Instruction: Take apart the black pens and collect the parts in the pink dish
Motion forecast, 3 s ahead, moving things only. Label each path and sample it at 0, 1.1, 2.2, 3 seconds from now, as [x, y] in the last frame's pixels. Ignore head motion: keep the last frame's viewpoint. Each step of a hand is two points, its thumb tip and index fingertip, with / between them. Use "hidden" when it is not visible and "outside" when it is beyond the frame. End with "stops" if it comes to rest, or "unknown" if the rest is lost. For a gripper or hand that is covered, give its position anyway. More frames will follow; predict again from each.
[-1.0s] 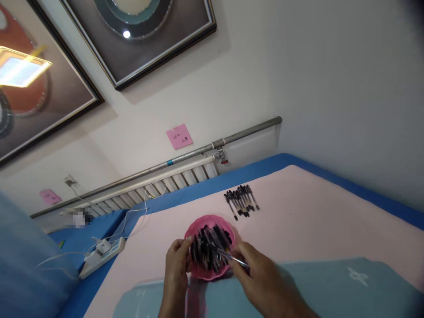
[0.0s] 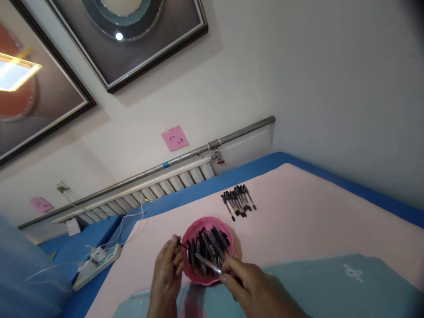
black pen with clear barrel: [212, 266] [233, 253] [234, 247] hidden
left hand: [180, 237]/[180, 244] [208, 251]/[204, 260] [233, 268]/[237, 282] [196, 243]/[197, 248]
right hand: [223, 275]/[226, 284] [232, 247]/[235, 257] [232, 249]/[236, 258] [220, 232]/[224, 236]

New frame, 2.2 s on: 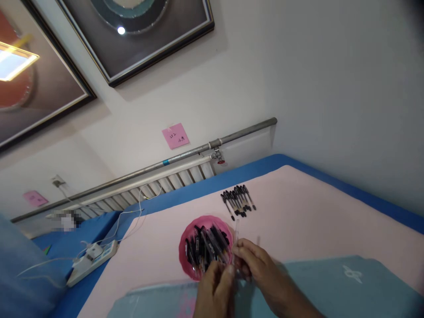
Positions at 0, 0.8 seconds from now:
left hand: [234, 266]/[238, 280] [195, 241]/[196, 246]
right hand: [233, 248]/[237, 256] [220, 230]/[224, 235]

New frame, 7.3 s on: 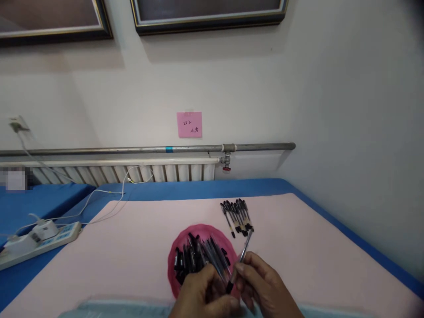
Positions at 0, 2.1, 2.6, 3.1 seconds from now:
black pen with clear barrel: [240, 261] hidden [221, 269] hidden
left hand: [236, 300]/[223, 296] [189, 242]/[192, 250] [180, 238]/[182, 246] [181, 245]/[183, 245]

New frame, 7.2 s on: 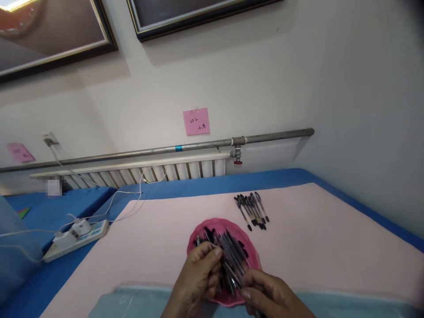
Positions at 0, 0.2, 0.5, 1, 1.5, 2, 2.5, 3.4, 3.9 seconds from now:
black pen with clear barrel: [232, 272] [231, 282] [243, 280] [258, 267] [259, 259] [264, 259] [260, 260] [258, 258] [247, 239]
thin pen ink refill: hidden [207, 256] [208, 256] [223, 297] hidden hidden hidden hidden hidden
left hand: [221, 245]/[219, 256] [195, 229]/[187, 244] [190, 226]/[180, 243] [221, 249]/[223, 264] [260, 286]/[254, 296] [260, 285]/[258, 293] unknown

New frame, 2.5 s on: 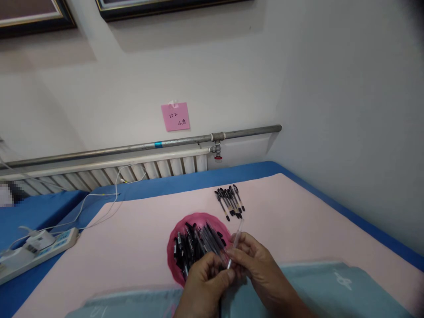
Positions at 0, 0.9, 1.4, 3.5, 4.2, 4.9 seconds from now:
black pen with clear barrel: [234, 246] [231, 245] [223, 228] hidden hidden hidden
black pen with clear barrel: [239, 198] [239, 198] [239, 198] [238, 198] [198, 230] [208, 252]
right hand: [228, 248]/[230, 245] [228, 246]/[228, 242] [225, 237]/[219, 226] [244, 203]/[238, 200] [218, 237]/[211, 232] [221, 264]/[222, 270]

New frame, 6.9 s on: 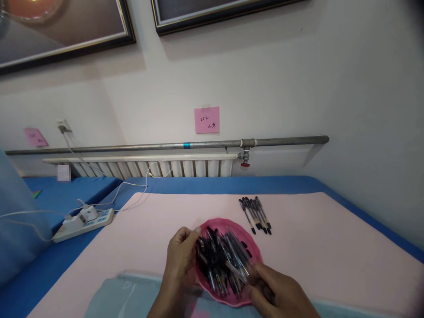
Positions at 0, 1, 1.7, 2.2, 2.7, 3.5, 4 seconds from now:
black pen with clear barrel: [242, 276] [243, 265] [230, 281] [230, 277] [231, 269] [229, 252] [226, 251]
left hand: [202, 225]/[190, 242] [201, 232]/[200, 243] [233, 263]/[230, 284] [223, 248]/[219, 262] [208, 230]/[202, 244] [229, 249]/[231, 253] [226, 244]/[227, 255]
right hand: [250, 290]/[254, 296] [247, 273]/[250, 285] [243, 299]/[242, 301] [242, 289]/[241, 294] [245, 283]/[249, 292] [246, 268]/[241, 287] [242, 273]/[242, 272]

